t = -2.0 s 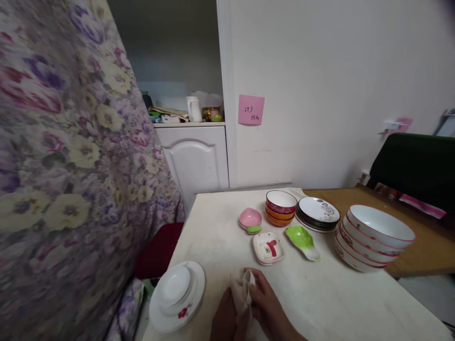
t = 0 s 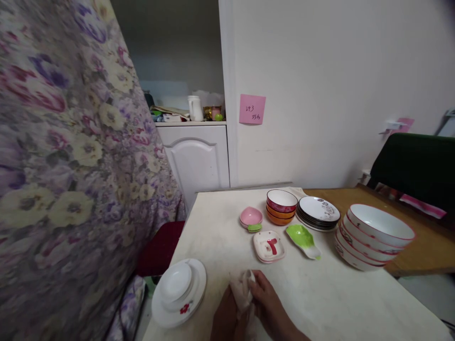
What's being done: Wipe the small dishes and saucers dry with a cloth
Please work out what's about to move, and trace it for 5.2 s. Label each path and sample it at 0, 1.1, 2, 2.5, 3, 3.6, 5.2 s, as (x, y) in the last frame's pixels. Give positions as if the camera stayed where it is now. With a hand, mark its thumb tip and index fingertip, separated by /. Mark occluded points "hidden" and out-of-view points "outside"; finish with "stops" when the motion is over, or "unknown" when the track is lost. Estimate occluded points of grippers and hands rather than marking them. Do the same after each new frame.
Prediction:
whitish wiping cloth: (240, 294) (244, 292) (247, 292) (249, 299) (247, 298) (248, 301) (236, 294)
small white saucer: (250, 282) (251, 285) (251, 282) (249, 282) (249, 281) (248, 281) (249, 292)
left hand: (246, 307)/(246, 277) (250, 310)/(249, 281) (249, 322)/(255, 289) (247, 326)/(254, 290) (244, 321)/(251, 292) (250, 310)/(255, 297) (239, 292)/(239, 287)
right hand: (251, 281)/(246, 279) (256, 273)/(249, 289) (256, 275)/(245, 281) (257, 273)/(243, 285) (256, 278)/(248, 285) (257, 280)/(244, 281) (252, 287)/(251, 287)

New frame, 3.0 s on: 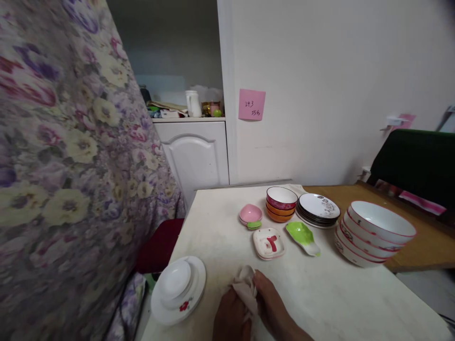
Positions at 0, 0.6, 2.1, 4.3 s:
whitish wiping cloth: (246, 296) (247, 298) (235, 292) hidden
small white saucer: (248, 278) (248, 279) (249, 289) (260, 297)
left hand: (243, 318)/(250, 289) (250, 307)/(254, 294) (238, 290)/(238, 285) unknown
right hand: (255, 276)/(247, 283) (256, 278)/(243, 279) (251, 285)/(250, 284) (266, 291)/(262, 295)

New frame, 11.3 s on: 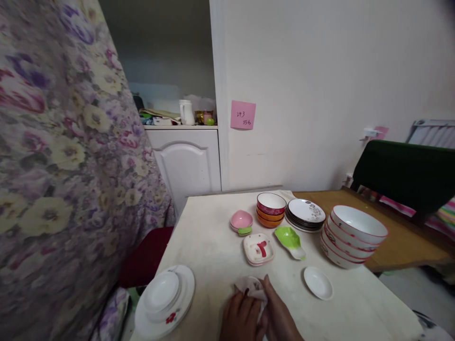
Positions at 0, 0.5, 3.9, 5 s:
small white round dish: (256, 290) (250, 295) (253, 293) (255, 300)
left hand: (259, 320)/(261, 302) (250, 313)/(255, 308) unknown
right hand: (263, 276)/(246, 285) (260, 288)/(249, 279) (259, 292)/(247, 286) (259, 284)/(245, 292)

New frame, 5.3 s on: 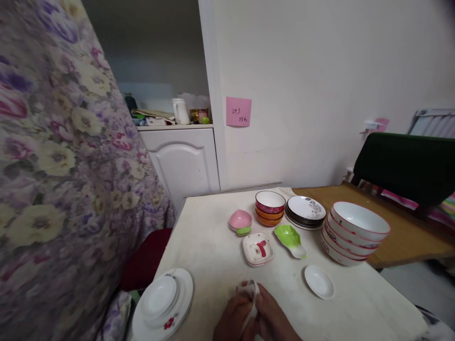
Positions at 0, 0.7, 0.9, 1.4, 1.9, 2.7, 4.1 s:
right hand: (258, 292)/(244, 289) (260, 284)/(246, 299) (257, 289)/(245, 297) (256, 289)/(245, 301) (258, 287)/(245, 300) (259, 288)/(247, 299) (257, 304)/(250, 280)

